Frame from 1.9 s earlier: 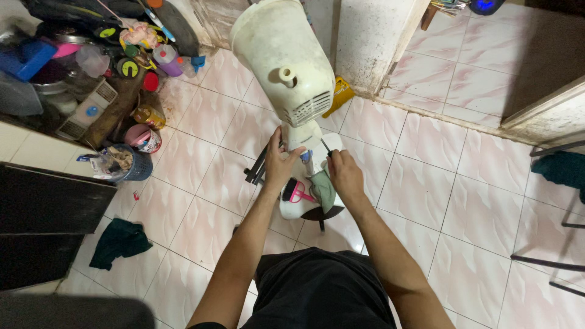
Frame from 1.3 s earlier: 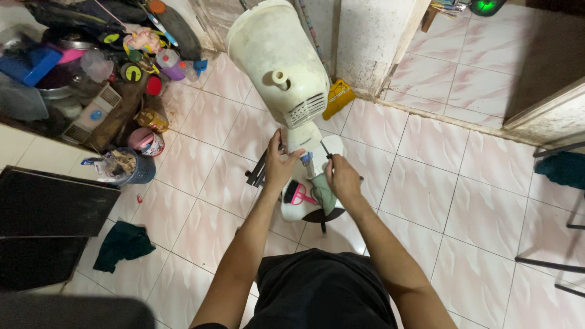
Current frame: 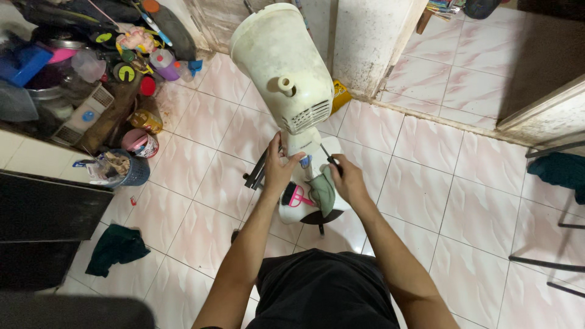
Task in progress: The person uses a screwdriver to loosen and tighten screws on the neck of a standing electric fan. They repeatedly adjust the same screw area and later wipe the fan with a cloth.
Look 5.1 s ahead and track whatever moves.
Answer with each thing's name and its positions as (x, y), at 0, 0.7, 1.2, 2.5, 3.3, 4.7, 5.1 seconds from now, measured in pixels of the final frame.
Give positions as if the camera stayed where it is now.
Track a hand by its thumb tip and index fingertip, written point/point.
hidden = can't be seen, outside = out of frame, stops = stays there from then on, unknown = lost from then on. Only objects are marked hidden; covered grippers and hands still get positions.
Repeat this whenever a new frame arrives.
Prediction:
black-handled screwdriver: (331, 159) (331, 158) (330, 160) (328, 160) (326, 163) (471, 218) outside
small metal screw: hidden hidden hidden hidden (320, 149) (401, 150) (551, 186)
left hand: (303, 155)/(280, 130) (301, 156)/(279, 132) (301, 155)/(278, 127) (302, 155)/(279, 126) (315, 152)/(325, 148) (397, 150)/(400, 159) (546, 183)/(546, 191)
right hand: (332, 165)/(333, 158) (335, 157)/(326, 166) (327, 159)/(332, 156) (324, 164)/(333, 168) (324, 167)/(333, 171) (486, 223)/(459, 223) outside

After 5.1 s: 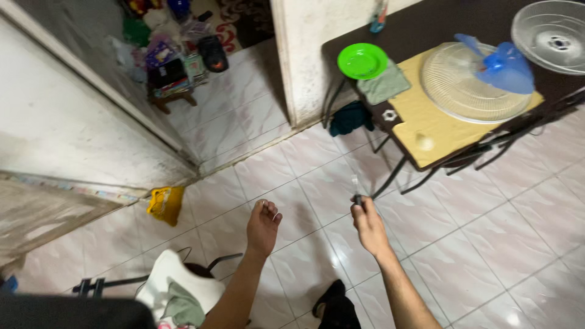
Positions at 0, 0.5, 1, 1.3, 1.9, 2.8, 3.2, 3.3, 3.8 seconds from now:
black-handled screwdriver: (357, 196) (385, 135) (359, 103) (365, 110) (360, 92) (245, 235) (206, 268) (211, 268) (194, 263)
small metal screw: (264, 203) (297, 141) (319, 100) (328, 82) hidden hidden hidden hidden hidden
left hand: (260, 203)/(264, 209) (316, 140)/(314, 140) (329, 83)/(329, 80) (330, 86)/(329, 83) (310, 97)/(308, 93) outside outside outside (202, 290)/(189, 293)
right hand: (356, 205)/(351, 203) (394, 135)/(396, 131) (362, 97)/(365, 96) (364, 102)/(365, 104) (364, 82)/(365, 82) (250, 232)/(249, 232) (208, 271)/(208, 271) (209, 272)/(209, 271) (190, 267)/(194, 264)

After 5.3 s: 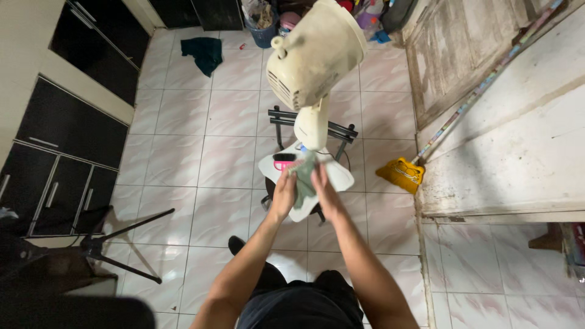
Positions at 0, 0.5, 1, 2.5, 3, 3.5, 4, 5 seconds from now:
pale green wiping cloth: (305, 176) (331, 103) (342, 119) (302, 140) (300, 143) (279, 138) (265, 145) (291, 117)
left hand: (296, 172)/(301, 158) (300, 111)/(309, 99) (295, 107)/(299, 97) (283, 116)/(288, 105) (272, 114)/(277, 104) (268, 109)/(274, 100) (269, 100)/(277, 93) (283, 114)/(286, 110)
right hand: (313, 171)/(320, 161) (307, 128)/(314, 108) (326, 129)/(343, 122) (299, 155)/(316, 149) (298, 149)/(313, 147) (285, 141)/(301, 146) (279, 157)/(290, 158) (284, 145)/(293, 129)

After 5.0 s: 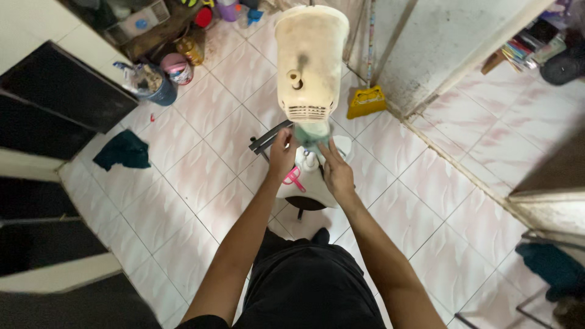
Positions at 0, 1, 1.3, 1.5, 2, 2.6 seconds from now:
pale green wiping cloth: (312, 136) (331, 124) (318, 147) (320, 156) (328, 148) (324, 136)
left hand: (296, 140)/(295, 135) (305, 141)/(298, 130) (305, 142)/(303, 134) (298, 146)/(306, 141) (308, 145)/(314, 139) (307, 141)/(310, 135)
right hand: (326, 161)/(321, 144) (348, 136)/(351, 115) (324, 154)/(318, 139) (337, 160)/(330, 148) (347, 155)/(339, 144) (338, 145)/(329, 138)

